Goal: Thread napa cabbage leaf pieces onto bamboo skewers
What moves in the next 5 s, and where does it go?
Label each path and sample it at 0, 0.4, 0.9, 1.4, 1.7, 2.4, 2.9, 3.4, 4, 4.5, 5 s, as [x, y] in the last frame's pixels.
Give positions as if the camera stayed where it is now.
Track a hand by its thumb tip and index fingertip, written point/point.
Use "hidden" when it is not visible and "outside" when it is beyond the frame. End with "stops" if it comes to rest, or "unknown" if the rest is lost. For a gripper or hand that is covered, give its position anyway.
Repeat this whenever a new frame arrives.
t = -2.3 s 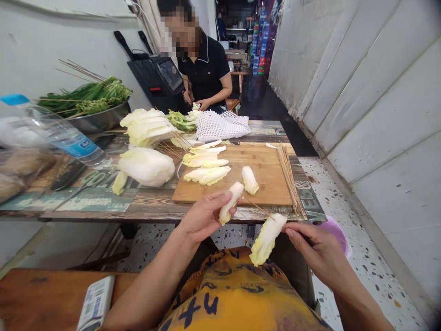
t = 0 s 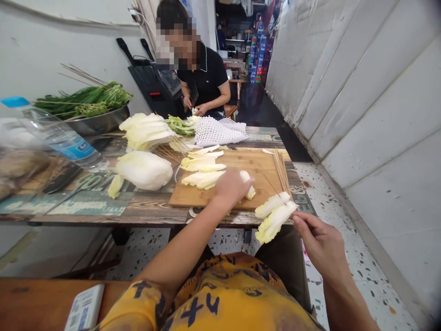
bamboo skewer: [285, 202] [276, 210] [264, 214] [263, 214] [263, 214] [266, 217] [265, 216] [263, 216] [261, 214] [258, 211] [252, 215]
long yellow-edged cabbage leaf: [276, 222] [268, 230] [262, 238] [261, 241] [262, 242] [267, 247] [264, 244] [264, 246] [262, 245] [251, 237] [251, 240]
narrow pale cabbage leaf: [272, 204] [264, 213] [257, 221] [256, 223] [256, 224] [260, 226] [258, 224] [256, 227] [253, 226] [246, 217] [236, 229]
curved white cabbage leaf: [247, 184] [239, 189] [227, 200] [226, 202] [229, 207] [222, 202] [223, 203] [224, 205] [226, 207] [233, 214] [227, 217]
left hand: [252, 178]/[242, 182] [248, 185]/[249, 188] [231, 193]/[236, 192] [230, 193]/[236, 193] [236, 198]/[241, 197] [227, 192]/[230, 189] [229, 193]/[235, 194] [232, 197]/[237, 195] [233, 199]/[241, 199] [239, 206]/[240, 220] [242, 214]/[243, 212]
right hand: [295, 219]/[289, 217] [287, 224]/[280, 223] [280, 230]/[273, 230] [279, 231]/[272, 232] [279, 230]/[270, 229] [285, 233]/[275, 231] [282, 232]/[273, 230] [281, 232]/[272, 230] [278, 229]/[268, 228] [270, 224]/[260, 221] [265, 225]/[256, 225]

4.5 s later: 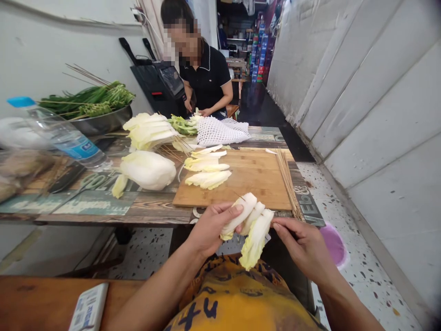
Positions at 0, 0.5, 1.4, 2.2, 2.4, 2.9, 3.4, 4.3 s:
bamboo skewer: [263, 212] [257, 216] [267, 226] [262, 209] stops
long yellow-edged cabbage leaf: [256, 239] [257, 242] [255, 199] [252, 202] [253, 201] [256, 200] [256, 199] [247, 209]
narrow pale cabbage leaf: [251, 219] [241, 230] [254, 191] [248, 194] [249, 192] [250, 192] [252, 190] [244, 198]
curved white cabbage leaf: [238, 215] [233, 219] [243, 184] [242, 188] [243, 185] [242, 186] [243, 184] [238, 190]
left hand: [244, 207]/[246, 222] [247, 216]/[247, 213] [261, 211]/[252, 187] [248, 209]/[244, 202] [251, 207]/[249, 195] [255, 207]/[256, 200] [251, 201]/[252, 197] [220, 177]/[219, 174]
right hand: [275, 226]/[265, 223] [270, 227]/[261, 226] [263, 211]/[260, 215] [264, 211]/[262, 213] [263, 211]/[260, 213] [263, 211]/[260, 215] [262, 209]/[260, 214] [268, 221]/[261, 218]

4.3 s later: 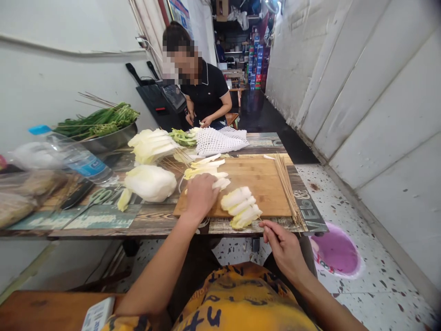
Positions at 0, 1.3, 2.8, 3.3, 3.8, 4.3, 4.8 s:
long yellow-edged cabbage leaf: [246, 217] [251, 233] [251, 238] [251, 237] [250, 238] [246, 233] [246, 232]
narrow pale cabbage leaf: [242, 206] [242, 222] [242, 227] [242, 225] [242, 226] [238, 220] [238, 221]
curved white cabbage leaf: [236, 198] [232, 215] [232, 219] [233, 217] [232, 217] [228, 213] [229, 215]
slender white cabbage leaf: [220, 184] [213, 195] [214, 196] [215, 198] [215, 202] [214, 199] [215, 203]
left hand: [219, 186]/[218, 182] [219, 186]/[224, 189] [220, 188]/[223, 192] [221, 190]/[225, 195] [222, 193]/[226, 196] [219, 189]/[225, 190] [224, 195]/[228, 193]
right hand: [267, 229]/[260, 226] [275, 234]/[266, 231] [274, 241]/[266, 242] [273, 239]/[266, 243] [271, 238]/[265, 241] [268, 233]/[262, 238] [267, 236]/[261, 240]

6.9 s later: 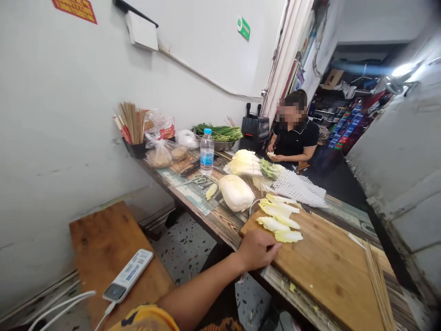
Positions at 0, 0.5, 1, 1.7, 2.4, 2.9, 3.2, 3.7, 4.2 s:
bamboo skewer: hidden hidden hidden hidden [392, 250] [311, 277] [310, 290] [322, 316] [326, 325]
small yellow-tipped cabbage leaf: [288, 236] [288, 236] [288, 236] [295, 236] [291, 241] [293, 245] [297, 270] [293, 285] [303, 294]
left hand: [280, 245]/[271, 254] [279, 244]/[268, 253] [301, 310]/[284, 316] [292, 241]/[292, 234] [289, 236]/[287, 237] [302, 244]/[298, 239] [306, 267]/[299, 263] [293, 280]/[292, 279] [294, 289]/[303, 289]

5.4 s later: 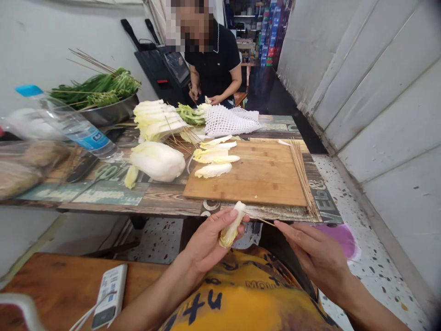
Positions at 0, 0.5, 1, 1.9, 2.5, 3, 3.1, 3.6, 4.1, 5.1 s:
bamboo skewer: [269, 222] [268, 222] [269, 221] [270, 224] [269, 223] [266, 221] [266, 220] [270, 199] [264, 203] [264, 206]
small yellow-tipped cabbage leaf: [232, 224] [230, 220] [231, 221] [236, 222] [238, 221] [243, 221] [249, 223] [264, 213] [259, 214] [263, 229]
broad white cabbage leaf: [213, 170] [213, 170] [213, 170] [213, 170] [213, 170] [213, 170] [213, 170] [220, 169] [225, 180] [228, 198]
left hand: [239, 212]/[242, 213] [236, 207]/[240, 208] [239, 208]/[242, 210] [246, 212]/[248, 217] [246, 211]/[245, 224] [253, 212]/[253, 225] [257, 215]/[255, 230] [219, 168]/[214, 168] [234, 183]/[233, 176] [235, 191]/[238, 191]
right hand: [290, 236]/[273, 224] [292, 235]/[274, 224] [291, 235]/[273, 223] [287, 236]/[273, 228] [285, 235]/[271, 228] [276, 229]/[266, 225] [277, 229]/[266, 226] [287, 217]/[278, 215] [281, 218]/[271, 215] [285, 223]/[276, 220]

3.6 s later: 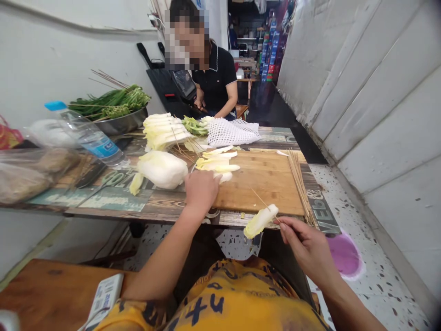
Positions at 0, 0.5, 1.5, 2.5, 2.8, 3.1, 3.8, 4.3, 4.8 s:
bamboo skewer: [267, 207] [261, 211] [262, 214] [261, 214] [262, 214] [262, 213] [264, 214] [276, 206] [270, 210]
small yellow-tipped cabbage leaf: [261, 221] [257, 221] [261, 236] [258, 236] [259, 237] [259, 235] [254, 222] [270, 213] [265, 219]
broad white cabbage leaf: [220, 177] [225, 188] [227, 205] [229, 208] [232, 210] [233, 211] [245, 212] [262, 200] [256, 208]
small narrow cabbage leaf: hidden [230, 173] [230, 173] [230, 173] [230, 173] [230, 173] [230, 173] [231, 175] [244, 189]
left hand: [220, 176]/[214, 176] [233, 190]/[232, 184] [234, 199]/[237, 199] [233, 197]/[239, 205] [237, 201]/[239, 208] [238, 201]/[241, 209] [243, 206]/[248, 205] [230, 178]/[227, 173] [249, 195]/[244, 187]
right hand: [283, 225]/[275, 223] [278, 225]/[269, 223] [282, 231]/[273, 228] [279, 229]/[268, 226] [280, 231]/[269, 227] [279, 228]/[268, 225] [274, 222]/[264, 219] [288, 218]/[280, 217] [284, 222]/[274, 221]

